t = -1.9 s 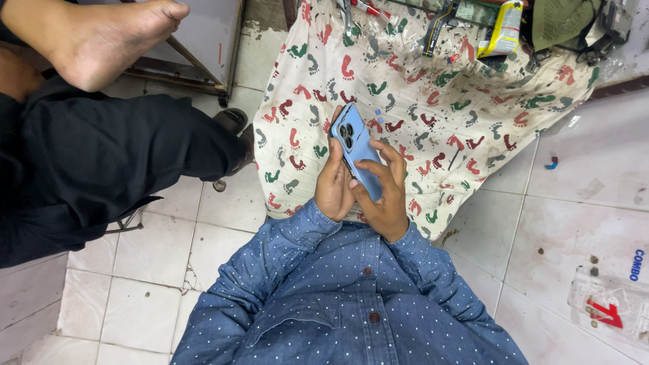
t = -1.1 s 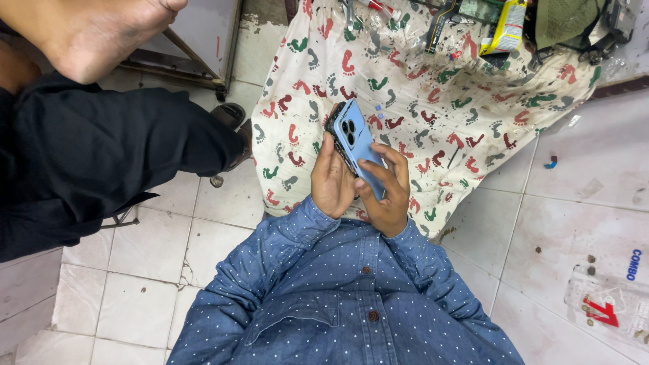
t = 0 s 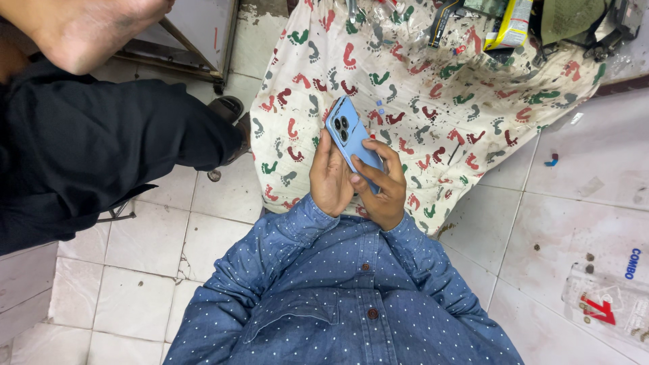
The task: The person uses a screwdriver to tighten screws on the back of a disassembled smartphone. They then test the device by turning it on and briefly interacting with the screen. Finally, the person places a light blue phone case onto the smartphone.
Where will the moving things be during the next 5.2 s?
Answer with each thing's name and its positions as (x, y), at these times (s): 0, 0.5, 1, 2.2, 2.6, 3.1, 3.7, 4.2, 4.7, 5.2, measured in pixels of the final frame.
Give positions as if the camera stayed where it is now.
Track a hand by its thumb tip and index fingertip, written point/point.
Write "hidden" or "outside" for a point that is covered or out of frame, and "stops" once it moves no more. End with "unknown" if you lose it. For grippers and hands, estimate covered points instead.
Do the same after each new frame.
smartphone with light blue back cover: (355, 143) (351, 143) (347, 139) (346, 141) (343, 141) (340, 141) (334, 148) (337, 153) (370, 190) (376, 192)
left hand: (318, 133)/(351, 115) (319, 134)/(339, 110) (317, 133)/(333, 108) (316, 133)/(322, 106) (314, 133)/(319, 106) (312, 133)/(316, 105) (293, 126)/(336, 109) (329, 138)/(343, 119) (373, 199)/(382, 186) (369, 200)/(385, 178)
right hand: (351, 176)/(352, 159) (350, 177)/(351, 159) (351, 174)/(352, 155) (349, 181)/(343, 163) (346, 182)/(341, 161) (349, 185)/(340, 163) (383, 174)/(366, 171) (383, 183)/(369, 176) (393, 189)/(393, 173) (375, 206)/(390, 177)

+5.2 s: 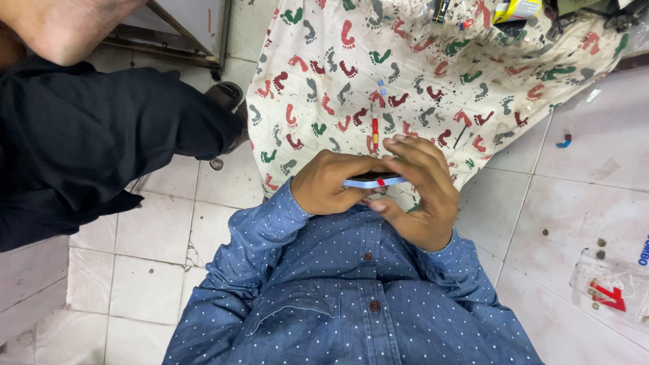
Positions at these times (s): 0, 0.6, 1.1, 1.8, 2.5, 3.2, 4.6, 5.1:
smartphone with light blue back cover: (375, 180) (402, 172) (405, 170) (390, 183) (391, 156) (375, 150) (318, 132) (318, 134)
left hand: (369, 188)/(385, 165) (380, 181)/(384, 162) (360, 179)/(362, 159) (334, 137)/(342, 111) (379, 158)/(380, 145) (347, 148)/(340, 139) (314, 112)/(320, 104) (316, 117)/(319, 110)
right hand: (374, 196)/(389, 165) (430, 183)/(437, 167) (448, 197)/(470, 179) (401, 228)/(432, 220) (398, 166)/(413, 146) (403, 162)/(422, 149) (390, 129)/(388, 121) unknown

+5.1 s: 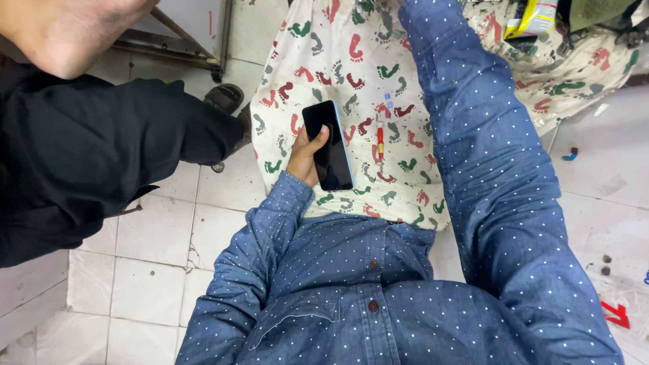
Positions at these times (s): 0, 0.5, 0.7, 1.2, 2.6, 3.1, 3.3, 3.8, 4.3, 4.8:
smartphone with light blue back cover: (328, 145) (322, 145) (314, 134) (320, 141) (337, 135) (380, 191) (371, 185) (355, 178) stops
small SIM tray: hidden hidden (379, 94) (366, 175) hidden hidden hidden hidden hidden hidden
left hand: (326, 128)/(329, 121) (315, 129)/(320, 114) (302, 119)/(308, 101) (304, 123)/(315, 105) (293, 132)/(321, 104) (348, 153)/(402, 188) (332, 146)/(397, 163) (313, 142)/(382, 153) (317, 141)/(381, 151) (319, 145)/(380, 152)

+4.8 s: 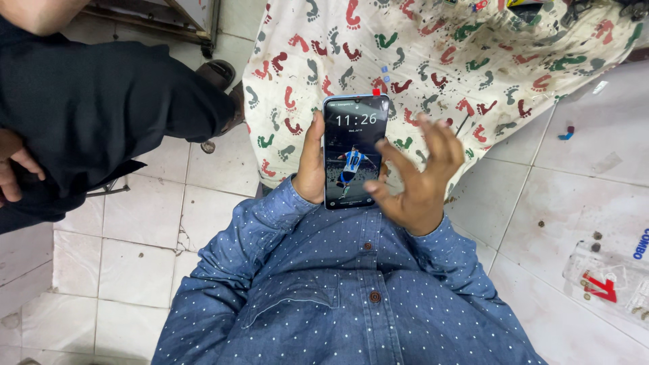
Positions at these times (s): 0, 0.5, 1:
smartphone with light blue back cover: (354, 152) (342, 146) (338, 140)
left hand: (312, 113)/(375, 122) (293, 108)/(367, 109) (288, 109)/(367, 118)
right hand: (362, 188)/(378, 153) (343, 225)/(348, 201) (350, 224)/(360, 199)

